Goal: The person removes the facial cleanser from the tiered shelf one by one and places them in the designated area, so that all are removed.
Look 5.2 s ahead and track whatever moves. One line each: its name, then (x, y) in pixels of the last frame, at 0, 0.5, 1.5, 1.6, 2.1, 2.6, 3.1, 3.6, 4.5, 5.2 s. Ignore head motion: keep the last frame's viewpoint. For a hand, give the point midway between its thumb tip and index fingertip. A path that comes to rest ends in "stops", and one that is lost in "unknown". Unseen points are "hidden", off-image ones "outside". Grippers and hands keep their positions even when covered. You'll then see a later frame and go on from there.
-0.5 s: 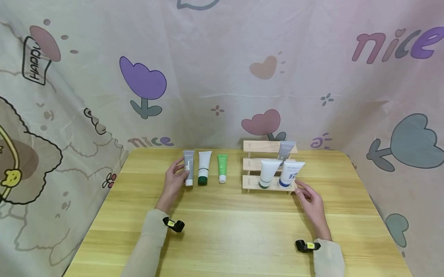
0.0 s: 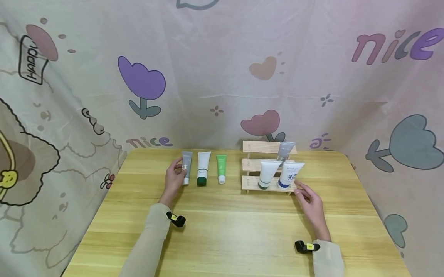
left hand: (178, 165) (179, 165) (177, 166) (178, 166) (190, 161) (206, 161) (225, 160) (242, 157) (271, 147) (280, 144)

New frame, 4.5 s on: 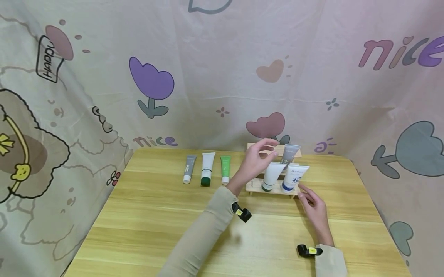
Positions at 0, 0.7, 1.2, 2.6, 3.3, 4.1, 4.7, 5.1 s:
gray cleanser tube with white cap: (289, 155) (289, 155) (289, 156) (269, 140) (252, 150) (239, 169) (237, 178) (233, 187)
left hand: (276, 149) (285, 146) (287, 149) (262, 132) (246, 139) (234, 157) (231, 168) (226, 181)

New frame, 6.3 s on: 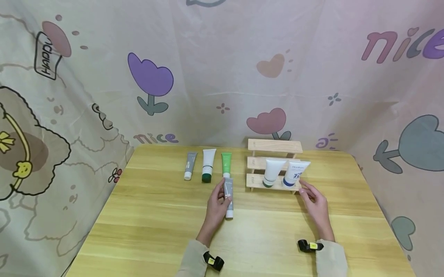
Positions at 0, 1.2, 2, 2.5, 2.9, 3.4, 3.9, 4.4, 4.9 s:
left hand: (223, 189) (221, 193) (219, 194) (219, 187) (231, 183) (246, 176) (257, 169) (265, 163) (270, 163)

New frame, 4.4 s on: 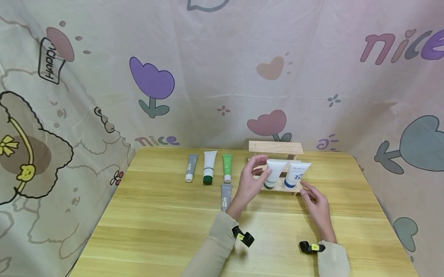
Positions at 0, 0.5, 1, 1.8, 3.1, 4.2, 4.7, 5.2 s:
white cleanser tube with green cap: (273, 174) (274, 174) (273, 174) (267, 177) (259, 184) (253, 181) (250, 183) (242, 189)
left hand: (266, 164) (271, 164) (271, 170) (264, 169) (251, 177) (241, 174) (239, 177) (233, 183)

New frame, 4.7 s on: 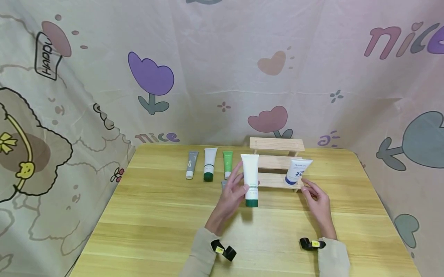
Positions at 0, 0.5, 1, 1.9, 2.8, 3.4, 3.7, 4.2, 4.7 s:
white cleanser tube with green cap: (251, 180) (243, 186) (234, 189) (215, 194) (209, 200) (206, 202) stops
left hand: (240, 174) (234, 180) (226, 184) (207, 191) (201, 195) (198, 197) stops

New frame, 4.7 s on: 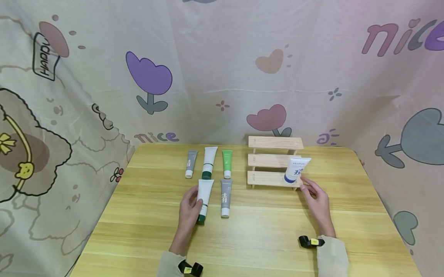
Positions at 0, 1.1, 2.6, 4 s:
left hand: (195, 194) (229, 184) (284, 169) (289, 172)

